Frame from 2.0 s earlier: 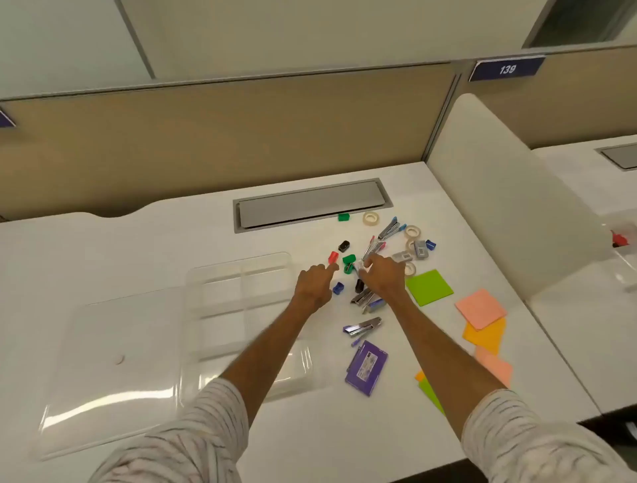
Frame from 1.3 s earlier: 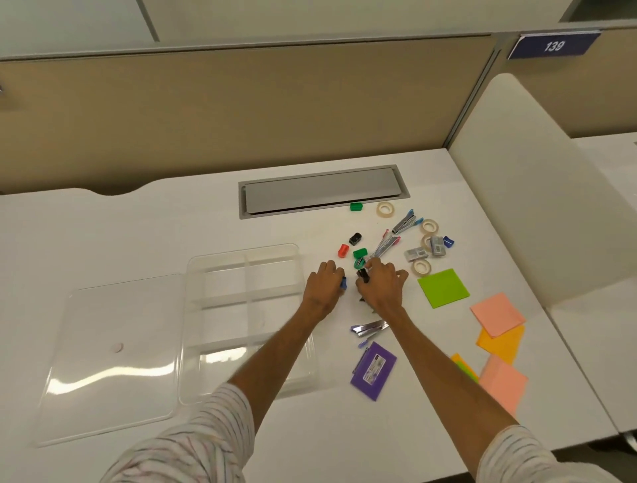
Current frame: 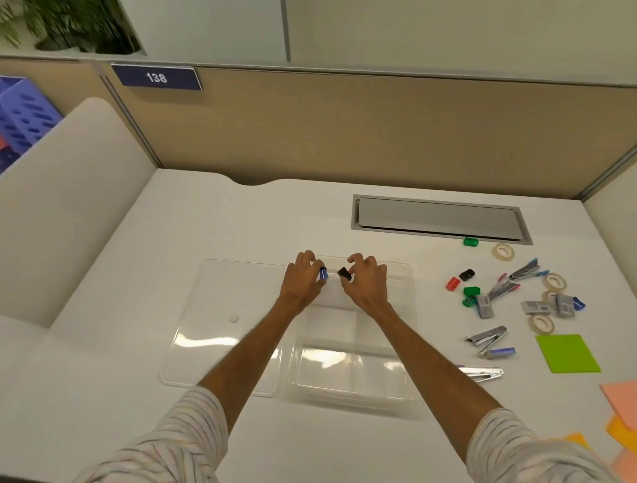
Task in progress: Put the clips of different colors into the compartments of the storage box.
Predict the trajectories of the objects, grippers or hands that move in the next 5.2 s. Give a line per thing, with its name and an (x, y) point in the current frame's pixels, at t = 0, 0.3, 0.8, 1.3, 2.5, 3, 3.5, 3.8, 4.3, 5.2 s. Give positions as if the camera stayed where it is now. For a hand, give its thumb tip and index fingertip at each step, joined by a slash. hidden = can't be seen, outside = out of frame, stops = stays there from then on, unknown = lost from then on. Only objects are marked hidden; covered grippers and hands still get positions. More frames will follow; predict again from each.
black clip: (344, 273) (338, 274) (327, 283) stops
red clip: (452, 284) (452, 284) (452, 284) (452, 284) (452, 284) (443, 276) (419, 263) (378, 263) (326, 271) (316, 287)
black clip: (467, 275) (467, 275) (467, 275) (467, 275) (466, 273) (466, 271) (445, 258) (405, 255) (356, 262) (327, 277)
left hand: (324, 280)/(321, 270) (313, 284)/(311, 275) (315, 284)/(312, 269) (366, 284)/(364, 273) (450, 288)/(453, 271) (441, 282)/(441, 266) (419, 272)/(417, 255) (376, 271)/(375, 253) (320, 275)/(319, 265) (315, 285)/(309, 267)
right hand: (343, 274)/(350, 262) (337, 276)/(343, 265) (336, 275)/(340, 266) (402, 275)/(402, 266) (467, 280)/(476, 269) (467, 277)/(474, 266) (447, 266)/(453, 254) (406, 265)/(412, 252) (359, 271)/(362, 260) (328, 286)/(334, 268)

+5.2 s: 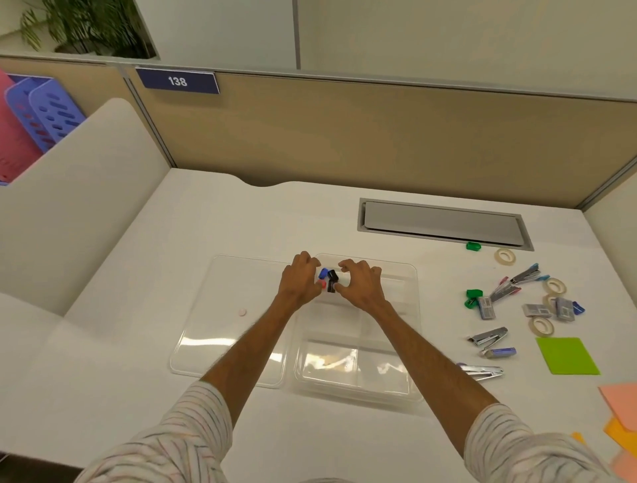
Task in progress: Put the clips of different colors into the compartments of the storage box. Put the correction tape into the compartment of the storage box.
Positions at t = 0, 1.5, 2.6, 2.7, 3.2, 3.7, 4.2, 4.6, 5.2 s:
green clip: (471, 303) (471, 301) (402, 266) (388, 264) (337, 266) (332, 274) (331, 279) stops
green clip: (474, 293) (483, 291) (424, 271) (411, 268) (361, 268) (348, 280) (349, 283) stops
left hand: (322, 281)/(317, 264) (476, 306)/(466, 292) (401, 271)/(397, 258) (386, 269)/(383, 260) (337, 268)/(331, 266) (331, 271)/(324, 264) (360, 271)/(356, 266) (408, 277)/(405, 272) (460, 276)/(458, 273)
right hand: (335, 283)/(341, 266) (482, 288)/(488, 286) (423, 276)/(432, 263) (409, 275)/(418, 260) (360, 275)/(365, 260) (346, 280)/(352, 264) (386, 274)/(389, 263) (452, 284)/(456, 275) (532, 300)/(533, 295)

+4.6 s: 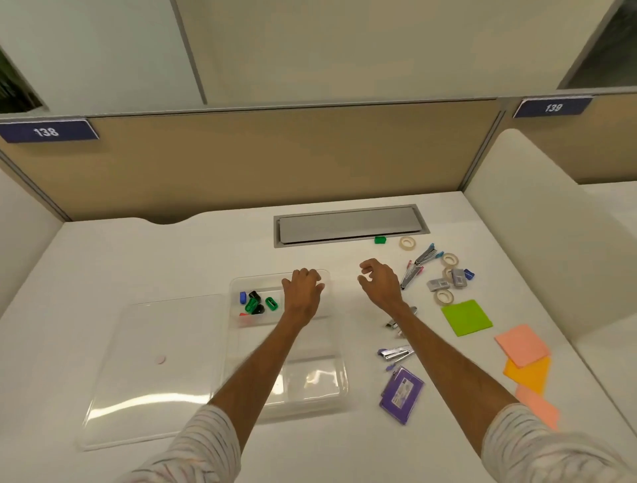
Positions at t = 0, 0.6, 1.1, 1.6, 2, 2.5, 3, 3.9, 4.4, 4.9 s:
green clip: (380, 240) (380, 240) (380, 240) (384, 249) (376, 254) (320, 255) (254, 283) (255, 295) (256, 302) (256, 302)
blue clip: (469, 274) (469, 274) (469, 273) (470, 270) (456, 255) (391, 252) (302, 277) (277, 309) stops
left hand: (319, 282)/(317, 277) (368, 270)/(367, 267) (377, 250)/(375, 237) (380, 248)/(384, 242) (376, 254)/(376, 246) (320, 256)/(323, 253) (252, 286)/(253, 273) (252, 304)/(260, 292) (319, 313)/(322, 298) (369, 316)/(372, 307)
right hand: (360, 279)/(362, 269) (430, 276)/(431, 272) (471, 274)/(468, 264) (472, 273)/(468, 265) (458, 257)/(456, 251) (394, 255)/(391, 248) (306, 278)/(305, 270) (306, 298)/(304, 294) (374, 310)/(372, 302) (437, 323)/(435, 312)

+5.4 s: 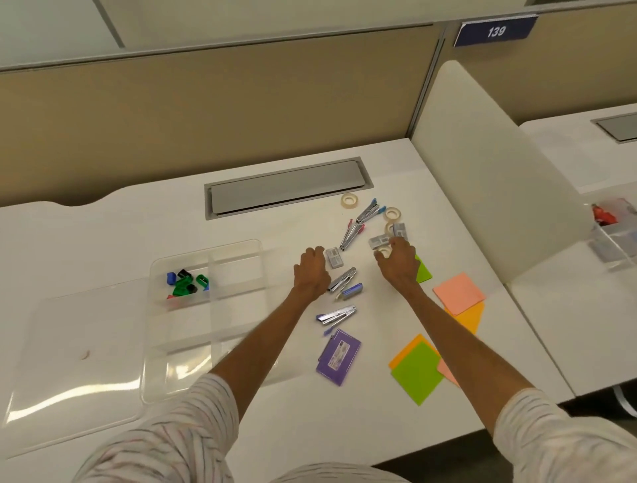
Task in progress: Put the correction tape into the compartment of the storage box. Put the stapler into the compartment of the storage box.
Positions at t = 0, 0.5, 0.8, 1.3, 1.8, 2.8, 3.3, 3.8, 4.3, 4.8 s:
grey correction tape box: (334, 258) (338, 257) (329, 255) (288, 245) (232, 259) (218, 264) (225, 271) stops
grey correction tape box: (379, 241) (376, 241) (369, 233) (324, 227) (263, 246) (238, 260) (240, 268) stops
left hand: (322, 274)/(320, 252) (338, 267)/(331, 249) (331, 263)/(323, 249) (291, 256)/(283, 233) (239, 272)/(228, 248) (224, 270)/(215, 249) (220, 271)/(218, 248) (260, 266)/(267, 252) (317, 273)/(322, 263) (363, 299)/(351, 283)
right hand: (379, 253)/(391, 245) (369, 249)/(393, 235) (364, 240)/(378, 229) (319, 241)/(329, 221) (258, 261)/(263, 242) (235, 271)/(231, 253) (246, 261)/(246, 247) (302, 256)/(301, 245) (370, 264)/(367, 253) (395, 253)/(397, 246)

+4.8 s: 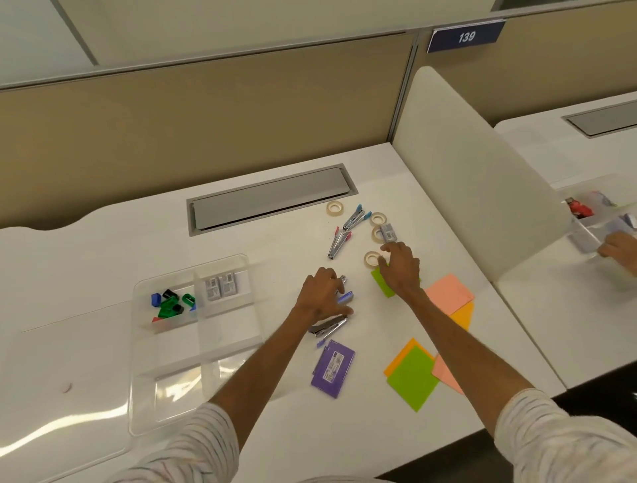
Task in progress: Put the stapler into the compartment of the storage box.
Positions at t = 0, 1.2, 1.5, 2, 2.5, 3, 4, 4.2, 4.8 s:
grey and blue correction tape box: (345, 297) (294, 269) (250, 276) (209, 280) (219, 287) stops
grey and blue correction tape box: (388, 233) (343, 234) (285, 252) (238, 266) (235, 285) stops
silver and grey stapler: (342, 282) (342, 282) (342, 282) (342, 282) (342, 282) (342, 282) (328, 294) (327, 293) (337, 298)
left hand: (354, 308)/(341, 292) (297, 268)/(289, 267) (251, 276)/(242, 274) (204, 282)/(197, 285) (211, 291)/(204, 287) (210, 289)/(212, 286) (320, 332)/(311, 311) (327, 346)/(322, 315) (315, 336)/(316, 322)
right hand: (383, 259)/(385, 252) (344, 245)/(349, 231) (282, 262)/(290, 251) (234, 276)/(243, 259) (231, 278)/(251, 265) (251, 273)/(262, 267) (347, 310)/(327, 283) (346, 311)/(326, 287) (344, 306)/(342, 297)

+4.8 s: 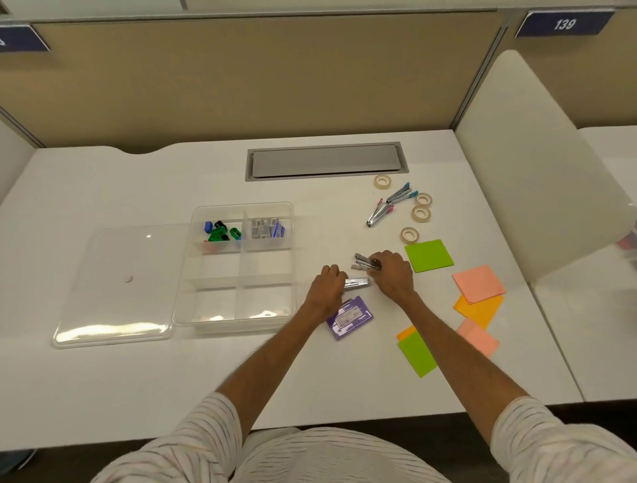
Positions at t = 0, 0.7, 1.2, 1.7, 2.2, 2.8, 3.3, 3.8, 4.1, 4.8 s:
silver and purple stapler: (355, 284) (292, 225) (204, 222) (169, 229) (176, 236) (214, 253) (220, 265) (217, 270) stops
silver and grey stapler: (366, 263) (331, 228) (260, 226) (212, 247) (214, 256) (226, 256) (220, 258) stops
left hand: (339, 289)/(343, 278) (281, 239)/(282, 227) (197, 240)/(196, 227) (162, 246)/(161, 235) (162, 251)/(165, 241) (193, 260)/(200, 248) (202, 271)/(206, 252) (218, 263)/(222, 249) (256, 252)/(260, 245) (359, 232)/(360, 225)
right hand: (372, 270)/(372, 262) (333, 236)/(336, 228) (259, 236)/(260, 227) (207, 257)/(210, 243) (213, 261)/(208, 246) (213, 261)/(217, 243) (217, 269)/(221, 255) (260, 252)/(257, 245) (299, 245)/(298, 238) (401, 209)/(398, 201)

